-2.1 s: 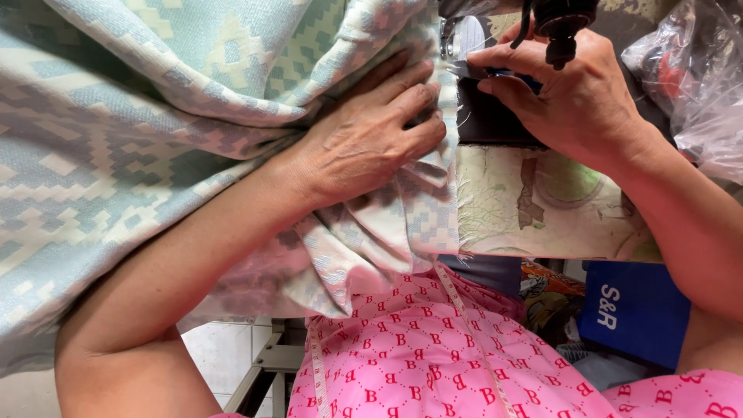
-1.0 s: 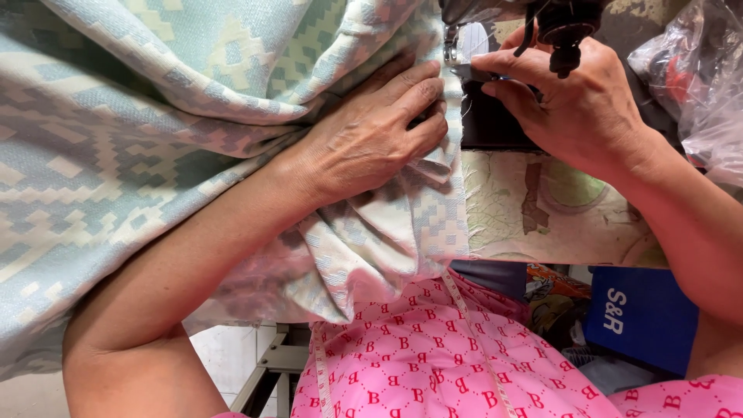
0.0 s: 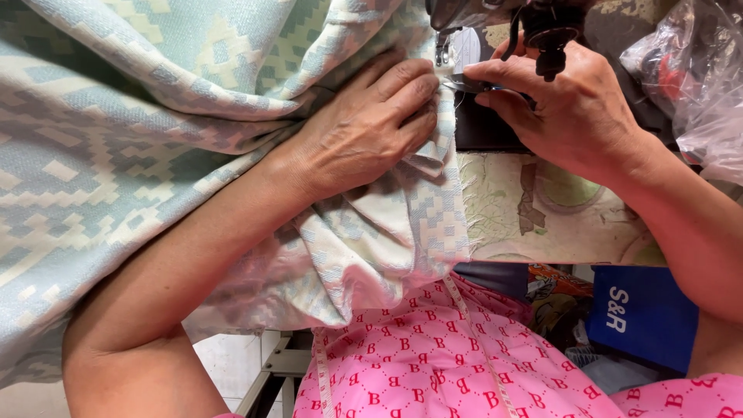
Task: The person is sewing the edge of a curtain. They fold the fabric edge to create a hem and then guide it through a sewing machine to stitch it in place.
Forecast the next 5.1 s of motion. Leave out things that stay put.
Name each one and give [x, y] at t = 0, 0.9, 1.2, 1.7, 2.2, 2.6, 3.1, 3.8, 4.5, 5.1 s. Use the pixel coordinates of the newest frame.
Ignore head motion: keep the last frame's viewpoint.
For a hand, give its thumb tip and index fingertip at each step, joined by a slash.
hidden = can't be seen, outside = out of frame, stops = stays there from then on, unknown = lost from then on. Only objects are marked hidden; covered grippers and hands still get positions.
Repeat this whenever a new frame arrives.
pale green patterned curtain fabric: [214, 130] [213, 131] [217, 133] [205, 147] [175, 203] [188, 197] [189, 187] [203, 184] [214, 182] [217, 168]
blue-handled thread snips: [493, 86] [492, 86] [496, 78] [529, 74] [561, 69] [561, 69] [561, 69] [561, 69] [561, 69] hidden
left hand: [433, 118]/[426, 109] [433, 122]/[438, 105] [438, 110]/[441, 94] [439, 95]/[434, 87] [338, 143]/[340, 146] [415, 170]/[409, 187] [427, 173]/[427, 175] [425, 170]/[437, 154] [428, 165]/[449, 141] [431, 158]/[428, 161]
right hand: [482, 91]/[470, 68] [484, 89]/[471, 73] [485, 81]/[475, 63] [531, 38]/[560, 45] [396, 284]/[402, 196] [380, 265]/[403, 212] [380, 263]/[402, 212] [379, 267]/[399, 217] [409, 274]/[405, 248] [573, 51]/[597, 50]

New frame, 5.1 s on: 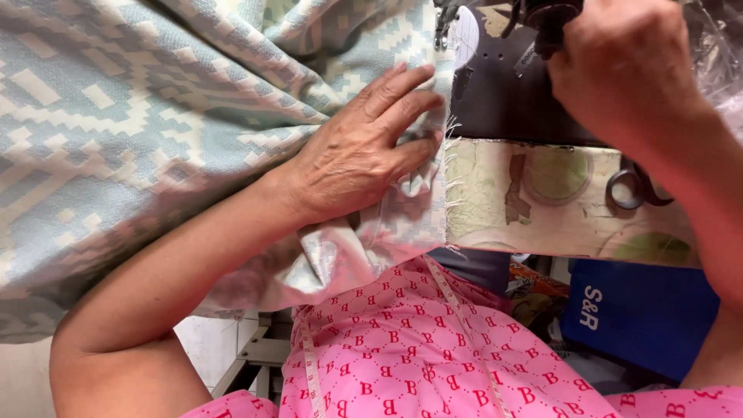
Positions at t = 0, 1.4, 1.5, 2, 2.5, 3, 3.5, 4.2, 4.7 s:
pale green patterned curtain fabric: [209, 134] [237, 108] [237, 109] [222, 112] [220, 104] stops
left hand: [429, 140]/[425, 144] [404, 145]/[438, 129] [406, 145]/[438, 127] [408, 135]/[440, 111] [408, 125]/[440, 104] [405, 119]/[445, 90] [423, 103]/[449, 84] [425, 97]/[449, 71] [417, 97]/[451, 69]
right hand: [570, 49]/[593, 49] [486, 67]/[478, 42] [485, 63]/[478, 42] [491, 61]/[487, 36] [482, 61]/[479, 38] [479, 71]/[476, 45] [482, 62]/[479, 43] [481, 72]/[476, 48] [483, 65]/[479, 43]

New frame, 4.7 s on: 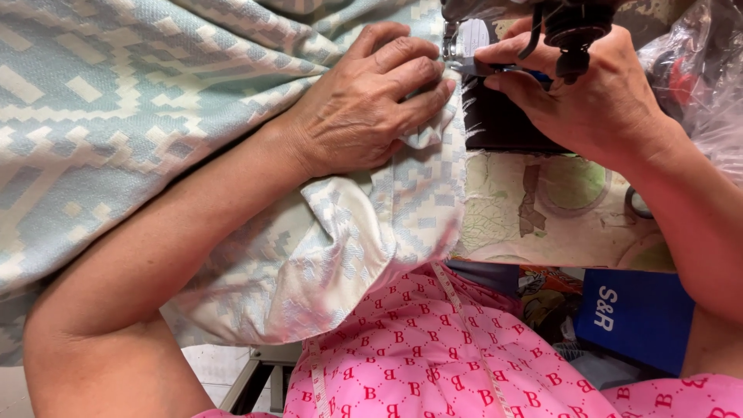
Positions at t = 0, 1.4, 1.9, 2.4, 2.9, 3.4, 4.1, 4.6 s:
pale green patterned curtain fabric: [215, 125] [186, 189] [204, 184] [218, 179] [218, 192] [217, 181] [215, 168] [226, 154]
blue-handled thread snips: [502, 70] [568, 72] [568, 72] [568, 72] [568, 72] [568, 72] [533, 81] [504, 89]
left hand: [419, 113]/[454, 84] [392, 214]/[415, 209] [467, 211]/[430, 179] [429, 159]/[430, 161] [439, 137]/[428, 149] [440, 163]/[447, 150] [453, 201]/[436, 153] [443, 166]/[438, 152]
right hand: [488, 74]/[483, 53] [391, 280]/[381, 235] [377, 292]/[384, 237] [399, 275]/[384, 240] [402, 272]/[382, 235] [409, 281]/[386, 250] [585, 43]/[626, 73] [486, 98]/[483, 74]

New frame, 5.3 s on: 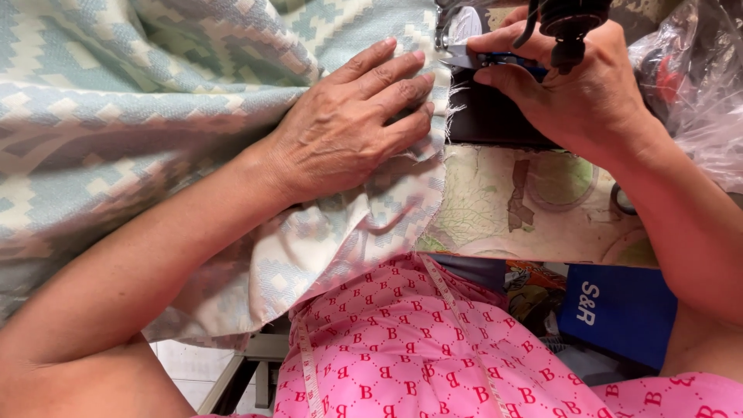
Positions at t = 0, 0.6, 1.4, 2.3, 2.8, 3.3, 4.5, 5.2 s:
pale green patterned curtain fabric: [209, 134] [201, 123] [102, 226] [92, 373] [34, 290] outside [92, 227] [140, 219]
blue-handled thread snips: [497, 59] [495, 66] hidden [500, 150] [500, 150] [500, 150] hidden hidden
left hand: [422, 126]/[426, 111] [419, 103]/[427, 93] [360, 185]/[375, 122] [22, 402]/outside [219, 252]/[17, 256] unknown

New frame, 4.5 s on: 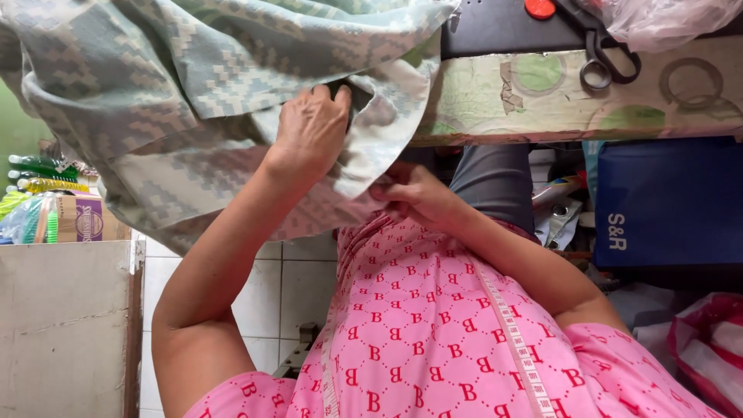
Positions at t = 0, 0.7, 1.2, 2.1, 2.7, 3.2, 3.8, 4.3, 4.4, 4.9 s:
pale green patterned curtain fabric: [226, 99] [251, 100] [254, 105] [265, 79] [284, 62] [293, 56] [296, 53] stops
left hand: [325, 113]/[336, 96] [338, 123]/[356, 97] [325, 110]/[331, 104] [438, 103]/[417, 66] [466, 19]/[464, 22] [425, 44]/[427, 46] [433, 47]/[425, 51] [447, 53]/[445, 41] [441, 59]/[448, 43] [442, 52]/[449, 39]
right hand: [375, 193]/[368, 177] [422, 183]/[426, 170] [438, 184]/[442, 181] [389, 126]/[398, 88] [396, 135]/[403, 118] [406, 132]/[400, 111] [433, 120]/[414, 103] stops

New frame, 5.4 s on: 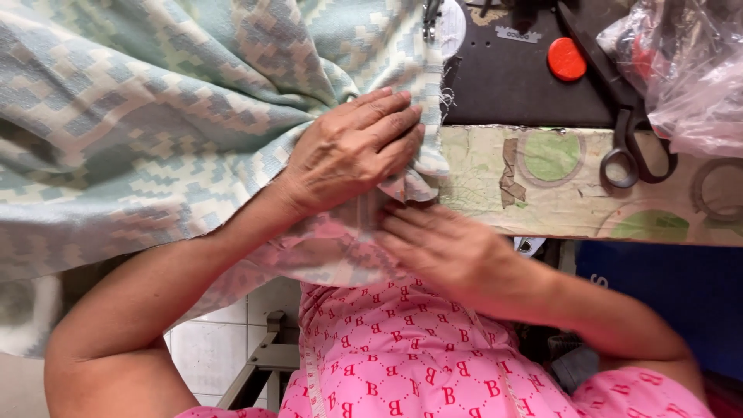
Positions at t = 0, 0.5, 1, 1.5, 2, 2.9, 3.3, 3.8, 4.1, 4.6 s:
pale green patterned curtain fabric: [207, 142] [195, 130] [197, 124] [195, 122] [192, 107] [183, 128] [188, 137] [191, 136] [183, 131] [191, 131]
left hand: [408, 128]/[422, 125] [414, 128]/[419, 120] [417, 115]/[420, 105] [417, 85]/[422, 75] [416, 86]/[422, 75] [403, 126]/[410, 128] [410, 128]/[406, 131] [403, 129]/[419, 117] [408, 128]/[415, 117] [411, 112]/[407, 112]
right hand: [415, 247]/[384, 235] [470, 111]/[427, 107] [455, 111]/[429, 94] [459, 91]/[430, 68] [490, 108]/[448, 67] [426, 252]/[400, 223] [431, 252]/[401, 222] [437, 241]/[416, 220] [451, 124]/[423, 110] [445, 119]/[420, 103]

